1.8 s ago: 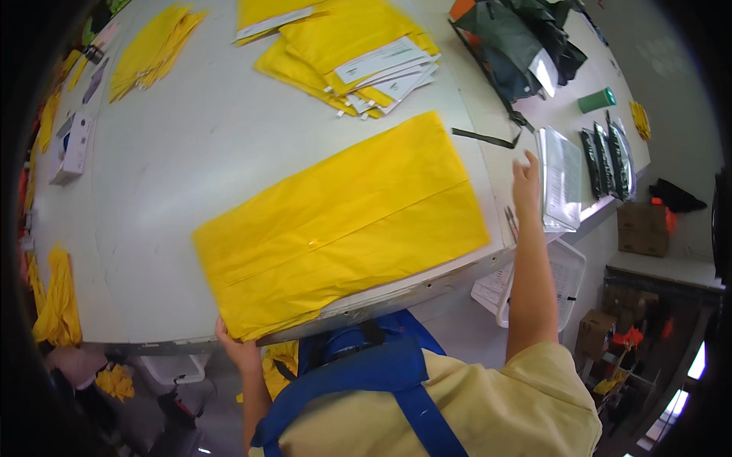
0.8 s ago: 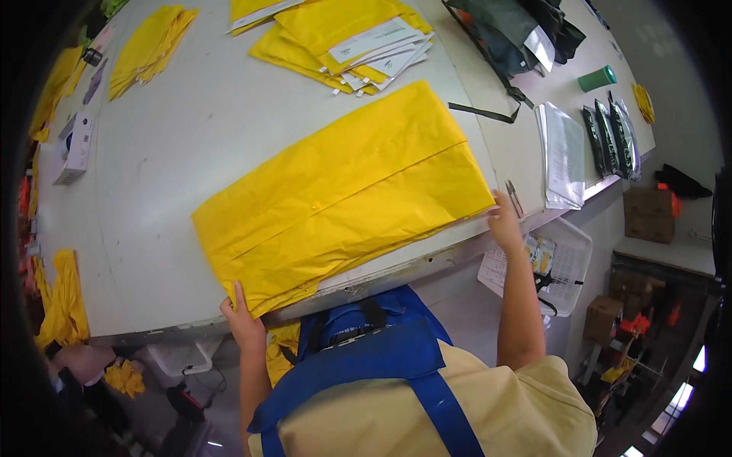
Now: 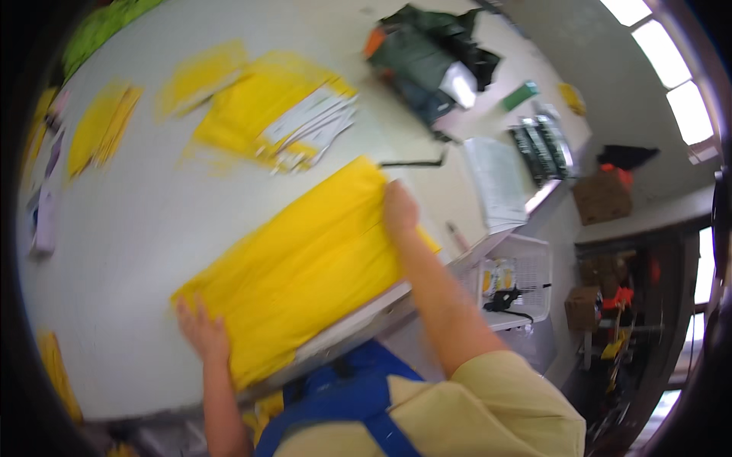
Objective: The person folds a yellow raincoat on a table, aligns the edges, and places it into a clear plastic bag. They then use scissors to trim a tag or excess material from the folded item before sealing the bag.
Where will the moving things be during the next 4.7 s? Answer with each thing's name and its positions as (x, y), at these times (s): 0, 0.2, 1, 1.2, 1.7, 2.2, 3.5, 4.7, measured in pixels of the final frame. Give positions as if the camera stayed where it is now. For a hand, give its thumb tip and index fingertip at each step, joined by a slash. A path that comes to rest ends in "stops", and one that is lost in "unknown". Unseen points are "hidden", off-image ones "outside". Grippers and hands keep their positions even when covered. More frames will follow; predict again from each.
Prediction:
yellow raincoat: (303, 263) (297, 274) (285, 285) (336, 248) (361, 233) (347, 231) (337, 235) (319, 248)
left hand: (216, 316)/(195, 294) (218, 308)/(196, 285) (196, 339)/(188, 316) (337, 300)/(323, 239) (343, 285)/(306, 253) (256, 267)/(295, 248) (379, 292)/(379, 286) (307, 296)/(284, 295)
right hand: (387, 186)/(392, 192) (400, 184)/(404, 188) (295, 262)/(291, 242) (346, 255)/(330, 241) (404, 284)/(397, 282) (413, 224)/(397, 230) (410, 282)/(416, 270) (364, 238)/(368, 227)

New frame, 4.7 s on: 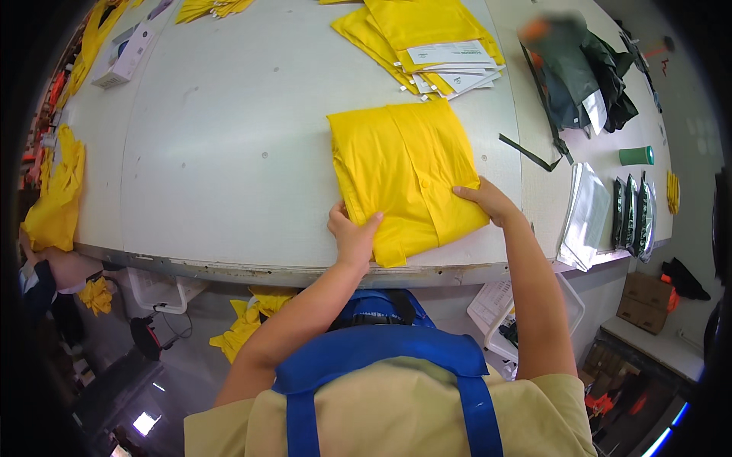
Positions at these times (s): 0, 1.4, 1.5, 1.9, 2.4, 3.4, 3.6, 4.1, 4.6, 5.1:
yellow raincoat: (406, 177) (384, 222) (356, 262) (392, 240) (429, 226) (418, 211) (415, 151) (393, 164) (439, 182) (401, 195)
yellow and clear plastic bag with white label: (435, 29) (435, 29) (435, 29) (435, 29) (401, 39) (300, 173) (303, 180) (302, 181) (299, 186) (286, 172)
left hand: (371, 216)/(348, 205) (367, 223)/(367, 207) (349, 204)/(351, 191) (402, 103)/(393, 94) (373, 74)/(366, 71) (351, 250)/(351, 222) (352, 258)/(348, 227) (349, 253)/(338, 220) (334, 242)/(332, 219) (352, 221)/(383, 208)
right hand: (453, 189)/(459, 183) (416, 273)/(416, 225) (420, 302)/(394, 253) (427, 293)/(432, 260) (456, 278)/(458, 257) (442, 256)/(444, 229) (430, 189)/(414, 173) (410, 194)/(397, 177) (414, 240)/(404, 220) (431, 234)/(401, 223)

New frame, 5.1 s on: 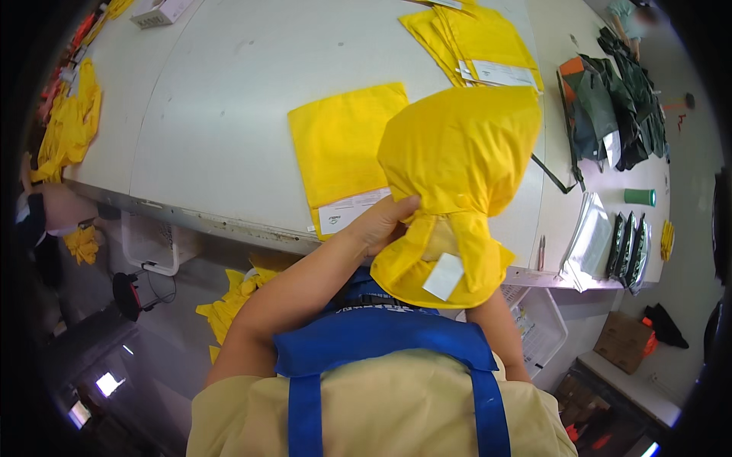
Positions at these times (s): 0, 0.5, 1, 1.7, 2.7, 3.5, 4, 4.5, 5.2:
yellow raincoat: (455, 183) (431, 185) (439, 176) (443, 166) (438, 170) (434, 175) stops
small pink thread snips: (541, 252) (541, 252) (526, 190) (463, 198) (472, 184) (466, 188) (456, 198) (453, 194) (509, 181)
left hand: (415, 195)/(435, 192) (409, 186)/(379, 165) (428, 203)/(431, 190) (419, 224)/(431, 214) (423, 207)/(426, 200) (403, 173)/(411, 169) (399, 169)/(408, 163) stops
right hand: (473, 223)/(444, 210) (533, 240)/(552, 234) (521, 203)/(523, 194) (457, 208)/(461, 197) (464, 194)/(468, 185) (459, 196)/(466, 182) (449, 207)/(455, 194) (444, 204)/(450, 192) (503, 186)/(509, 183)

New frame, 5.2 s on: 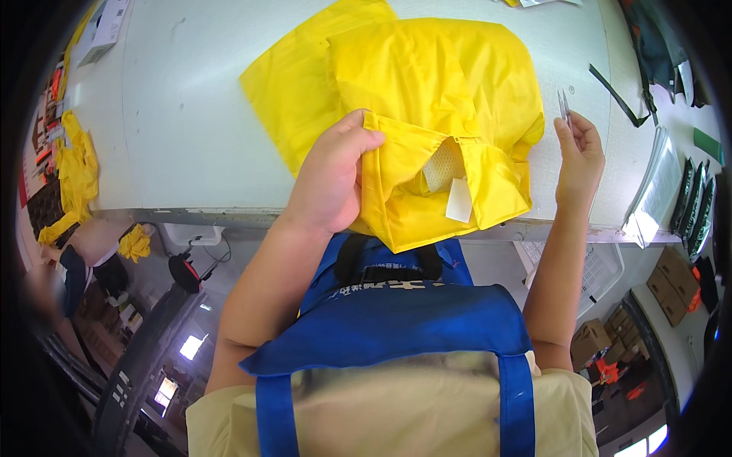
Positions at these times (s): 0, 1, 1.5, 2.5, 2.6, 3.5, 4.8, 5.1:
yellow raincoat: (435, 126) (429, 125) (427, 131) (425, 137) (428, 137) (425, 142) (417, 140) (418, 137)
small pink thread snips: (566, 112) (554, 147) (554, 147) (554, 147) (554, 147) (568, 123) (426, 243) (424, 243)
left hand: (374, 130)/(398, 113) (397, 143)/(384, 151) (395, 136)/(388, 139) (402, 144)/(393, 149) (403, 144)/(394, 149) (406, 223)/(379, 190) (398, 233)/(391, 231) (401, 233)/(394, 230)
right hand: (558, 120)/(566, 114) (392, 212)/(412, 206) (406, 233)/(417, 228) (418, 221)/(429, 205) (413, 212)/(423, 203) (573, 133)/(582, 120) (430, 254)/(436, 229) (427, 251)/(432, 230)

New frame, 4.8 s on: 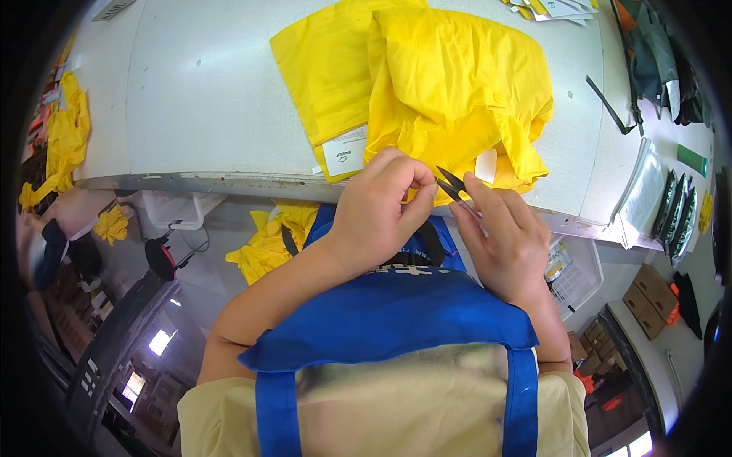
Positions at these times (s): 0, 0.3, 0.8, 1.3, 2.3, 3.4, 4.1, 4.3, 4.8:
yellow raincoat: (457, 101) (457, 99) (457, 100) (458, 101) (462, 102) (454, 121) (450, 125) (444, 127) (434, 174)
yellow and clear plastic bag with white label: (326, 78) (326, 78) (326, 78) (326, 78) (326, 78) (326, 78) (326, 78) (326, 78) (342, 56)
small pink thread snips: (460, 194) (458, 194) (452, 202) (453, 202) (564, 157) stops
left hand: (428, 189)/(422, 185) (430, 189)/(425, 185) (418, 187)/(412, 189) (421, 189)/(412, 188) (406, 180)/(409, 161) (394, 141)/(405, 117) (452, 158)/(456, 146) (453, 186)/(458, 178) (355, 123)/(377, 106)
right hand: (459, 210)/(469, 182) (456, 207)/(464, 183) (451, 214)/(460, 189) (451, 212)/(459, 190) (531, 166)/(538, 142) (502, 173)/(486, 134) (427, 197)/(484, 136) (433, 190)/(487, 136) (470, 203)/(467, 145)

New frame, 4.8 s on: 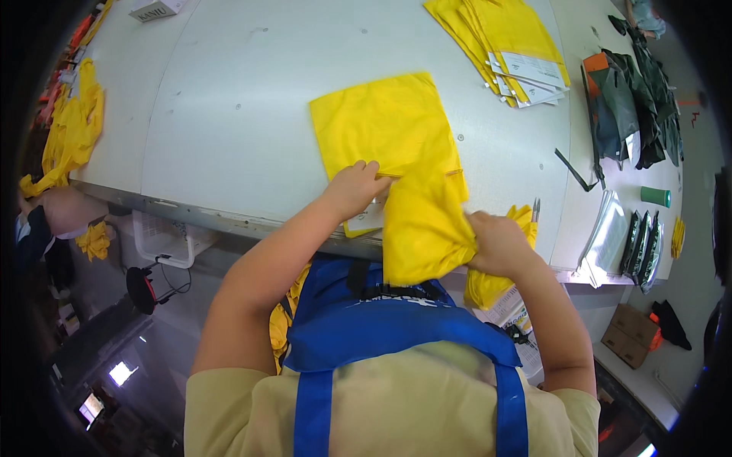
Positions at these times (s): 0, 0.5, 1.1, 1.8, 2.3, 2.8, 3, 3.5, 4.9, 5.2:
yellow raincoat: (437, 234) (446, 200) (460, 214) (442, 206) (446, 223) (444, 235) (443, 248) (475, 217) (484, 191) (480, 203)
yellow and clear plastic bag with white label: (383, 137) (381, 117) (380, 132) (420, 138) (414, 114) (423, 120) (498, 142) (540, 154) (495, 137) (499, 141)
left hand: (374, 189)/(392, 177) (387, 178)/(396, 166) (369, 177)/(391, 160) (440, 234)/(460, 216) (445, 168)/(446, 150) (469, 172)/(467, 159) (492, 219)/(499, 210) (420, 180)/(434, 150) (439, 233)/(447, 201) (409, 231)/(424, 181)
right hand: (465, 256)/(463, 212) (458, 222)/(481, 175) (472, 246)/(478, 211) (440, 214)/(469, 171) (435, 217)/(468, 169) (441, 219)/(447, 185) (446, 213)/(459, 183) (488, 190)/(496, 162) (513, 167)/(505, 147) (490, 171)/(507, 149)

